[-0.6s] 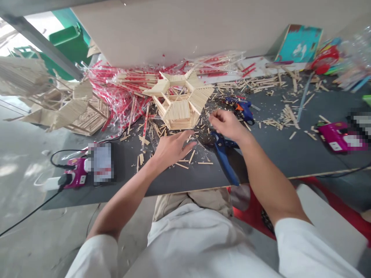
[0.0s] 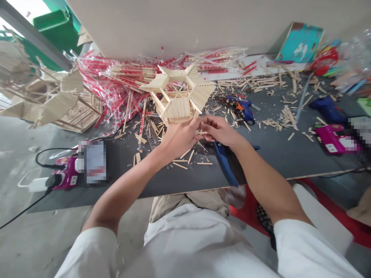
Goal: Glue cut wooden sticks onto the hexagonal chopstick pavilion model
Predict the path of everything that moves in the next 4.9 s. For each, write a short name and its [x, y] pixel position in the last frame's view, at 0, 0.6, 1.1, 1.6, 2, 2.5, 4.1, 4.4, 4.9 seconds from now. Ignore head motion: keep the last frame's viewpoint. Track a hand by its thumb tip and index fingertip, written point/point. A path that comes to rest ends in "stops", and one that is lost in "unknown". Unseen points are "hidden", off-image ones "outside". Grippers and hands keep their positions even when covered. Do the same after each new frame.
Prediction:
blue hot glue gun with orange trigger: [243, 107] [243, 107] [243, 107] [243, 107] [243, 107] [242, 107] [247, 90] [238, 68] [226, 67]
short cut wooden stick: [197, 133] [193, 127] hidden hidden hidden hidden [148, 73] [145, 74] [166, 85]
short cut wooden stick: [202, 122] [202, 121] hidden hidden hidden hidden hidden [222, 74] [221, 77]
left hand: [201, 135]/[203, 118] [198, 130]/[202, 112] [175, 102]/[168, 85] [182, 106]/[174, 88] [184, 99]/[174, 86] [189, 96]/[177, 75] [170, 83]/[158, 64] [164, 85]/[155, 66] [182, 97]/[174, 81]
right hand: [200, 125]/[203, 129] [205, 120]/[207, 127] [202, 118]/[207, 103] [198, 116]/[198, 106] [199, 113]/[201, 97] [238, 113]/[246, 103] [233, 102]/[239, 94] [227, 86]/[233, 75] [226, 82]/[225, 70]

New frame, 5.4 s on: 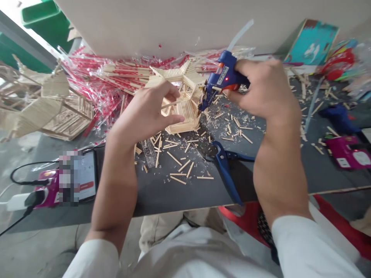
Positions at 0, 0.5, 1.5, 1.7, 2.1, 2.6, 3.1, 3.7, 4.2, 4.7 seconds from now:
blue hot glue gun with orange trigger: [224, 77] [222, 78] [222, 79] [222, 79] [225, 75] [223, 73] [225, 72] [226, 69] [227, 66] [240, 53]
short cut wooden stick: [170, 104] [170, 107] [169, 107] [170, 107] [170, 107] [170, 107] [170, 107] [172, 108] [174, 106] [175, 110]
short cut wooden stick: [217, 90] [216, 90] [215, 92] [215, 92] [217, 89] [215, 87] [217, 85] [217, 82] [217, 79] [227, 62]
right hand: [226, 94]/[225, 82] [225, 94]/[224, 84] [228, 94]/[223, 86] [228, 93]/[224, 85] [230, 90]/[231, 84] [227, 88]/[229, 83] [226, 89]/[228, 79] [226, 86]/[224, 73] [226, 82]/[222, 64] [232, 76]/[240, 53]

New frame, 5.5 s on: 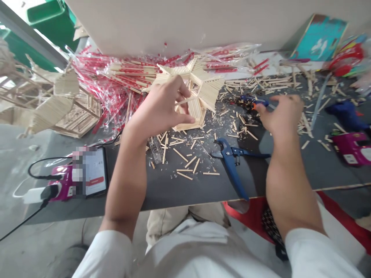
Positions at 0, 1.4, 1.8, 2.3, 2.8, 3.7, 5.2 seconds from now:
short cut wooden stick: [184, 101] [186, 94] [183, 91] [187, 94] [192, 92] [196, 90] [199, 88]
left hand: [192, 123]/[187, 100] [201, 101]/[200, 90] [190, 96]/[188, 91] [197, 99]/[192, 93] [205, 100]/[200, 94] [200, 95]/[202, 98] [199, 96]/[204, 99]

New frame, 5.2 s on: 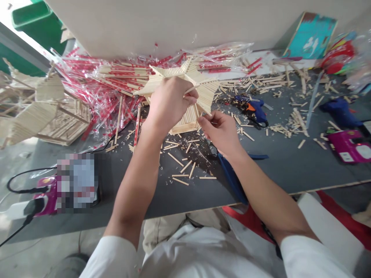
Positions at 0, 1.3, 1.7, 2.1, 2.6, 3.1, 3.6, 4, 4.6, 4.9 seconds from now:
short cut wooden stick: [190, 90] [193, 97] [191, 92] [192, 92] [190, 92] [193, 94] [194, 91] [196, 92] [193, 92] [191, 92]
left hand: [190, 98]/[196, 101] [196, 101]/[198, 99] [197, 99]/[196, 101] [194, 101]/[194, 101] [190, 100]/[194, 103] [193, 103]/[197, 101] [194, 101]/[198, 103] [196, 101]/[198, 102] [199, 117]/[197, 100] [195, 118]/[194, 100]
right hand: [195, 117]/[206, 125] [197, 125]/[197, 124] [200, 124]/[200, 125] [205, 121]/[206, 121] [206, 121]/[207, 123] [198, 124]/[200, 123] [197, 120]/[200, 125] [196, 122]/[201, 125] [196, 127]/[198, 125] [195, 129]/[197, 127]

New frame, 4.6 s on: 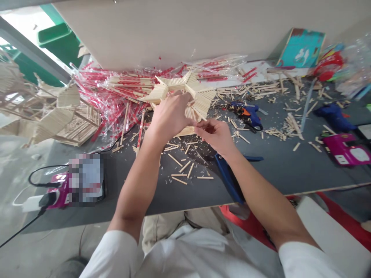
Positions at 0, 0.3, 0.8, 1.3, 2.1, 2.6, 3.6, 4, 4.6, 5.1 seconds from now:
short cut wooden stick: [190, 99] [189, 99] [186, 99] hidden hidden hidden [205, 122] [200, 133] [198, 129] [199, 128]
left hand: [196, 120]/[194, 106] [192, 122]/[192, 106] [191, 114]/[190, 106] [191, 116]/[182, 95] [160, 97]/[166, 102] [181, 106]/[186, 113] [212, 126]/[216, 130] [204, 124]/[209, 132] [200, 123]/[207, 127] [200, 124]/[202, 129]
right hand: [193, 130]/[195, 128] [192, 131]/[195, 130] [192, 131]/[194, 131] [188, 142]/[189, 143] [239, 237]/[210, 243] [264, 232]/[261, 268] [202, 114]/[200, 114] [202, 113]/[200, 113] [200, 114]/[198, 113] [194, 111]/[195, 113]

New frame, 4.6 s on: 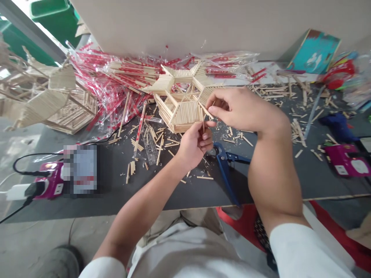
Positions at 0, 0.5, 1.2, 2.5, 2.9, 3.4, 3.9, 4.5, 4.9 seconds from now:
short cut wooden stick: [203, 127] [205, 126] [207, 125] [193, 142] [191, 144] stops
left hand: [206, 121]/[214, 126] [207, 121]/[209, 127] [205, 124]/[207, 126] [186, 145]/[185, 149] stops
right hand: [208, 111]/[205, 110] [202, 107]/[202, 109] [217, 103]/[205, 109] [194, 151]/[193, 145] [192, 144]/[191, 150] [191, 145]/[190, 152] [190, 145]/[190, 152] [191, 145]/[190, 151] [190, 145]/[188, 148]

